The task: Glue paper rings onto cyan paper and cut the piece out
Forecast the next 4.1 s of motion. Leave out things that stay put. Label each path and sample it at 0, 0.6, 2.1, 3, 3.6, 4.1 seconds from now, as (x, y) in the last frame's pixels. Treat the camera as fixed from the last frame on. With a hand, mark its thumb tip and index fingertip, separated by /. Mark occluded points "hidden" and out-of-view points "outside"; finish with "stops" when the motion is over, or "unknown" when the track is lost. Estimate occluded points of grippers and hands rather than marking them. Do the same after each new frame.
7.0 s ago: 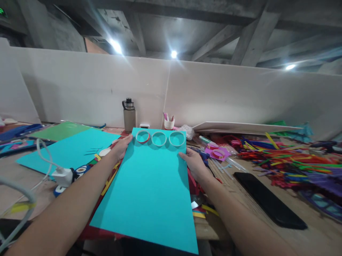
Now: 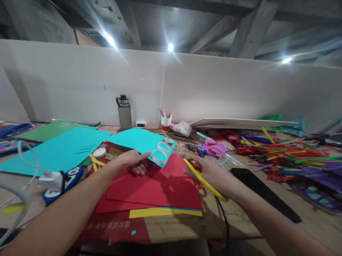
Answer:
scissors with yellow and red handles: (197, 174) (179, 193) stops
blue hot glue gun: (199, 151) (199, 151) (196, 148) (180, 143) (167, 151) (165, 154)
left hand: (153, 153)/(145, 166) (160, 173)/(162, 157) (161, 173)/(161, 158) stops
right hand: (184, 171)/(184, 166) (185, 198)/(174, 187) (198, 153)/(202, 156) (185, 154)/(184, 151) (175, 161)/(171, 154) (173, 164)/(171, 159)

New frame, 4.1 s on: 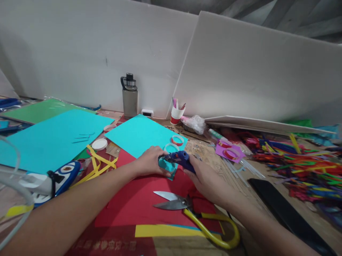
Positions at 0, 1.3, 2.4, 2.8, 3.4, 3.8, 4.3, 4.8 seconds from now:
right hand: (186, 168)/(183, 162) (186, 170)/(180, 162) (186, 169)/(181, 163) (192, 170)/(185, 161) stops

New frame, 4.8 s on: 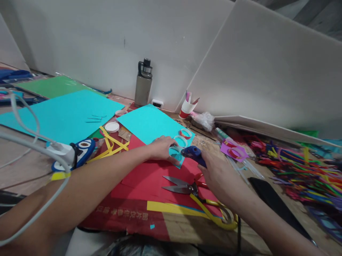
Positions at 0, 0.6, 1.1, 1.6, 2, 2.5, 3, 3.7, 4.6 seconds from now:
left hand: (180, 165)/(178, 147) (182, 167)/(179, 149) (182, 166)/(179, 150) (182, 166)/(180, 151) (181, 166)/(176, 147) (181, 165)/(176, 149) (180, 165)/(175, 147) (179, 163)/(175, 147) (156, 123)/(151, 117)

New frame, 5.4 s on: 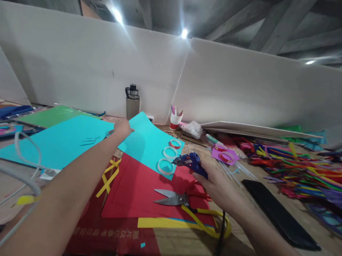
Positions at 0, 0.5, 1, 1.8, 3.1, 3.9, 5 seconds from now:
cyan paper sheet with three rings: (147, 143) (143, 145) (146, 152) (143, 150) stops
blue hot glue gun: (191, 161) (193, 156) (198, 157) (199, 159) (197, 162) stops
left hand: (135, 130)/(127, 122) (130, 133)/(122, 127) (138, 129)/(129, 129) (185, 174)/(181, 156) (187, 174)/(183, 160) (190, 174)/(187, 160) (191, 175)/(187, 162)
right hand: (196, 170)/(189, 159) (197, 165)/(192, 159) (203, 166)/(197, 158) (203, 168)/(198, 159) (204, 172)/(200, 167) (205, 173)/(202, 169) (207, 176)/(202, 172)

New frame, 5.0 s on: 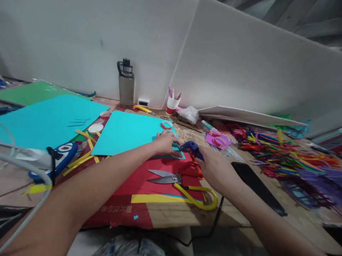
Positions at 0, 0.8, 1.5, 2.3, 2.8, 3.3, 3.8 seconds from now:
blue hot glue gun: (191, 147) (192, 146) (191, 146) (186, 143) (189, 147) (186, 144) (190, 145)
left hand: (183, 157)/(180, 146) (183, 158)/(178, 142) (183, 157)/(177, 144) (182, 158)/(175, 145) (183, 158)/(177, 141) stops
right hand: (199, 157)/(194, 154) (198, 156)/(194, 152) (200, 155)/(194, 152) (193, 151)/(190, 148) (200, 156)/(194, 151) (195, 153)/(190, 149) (197, 154)/(193, 149)

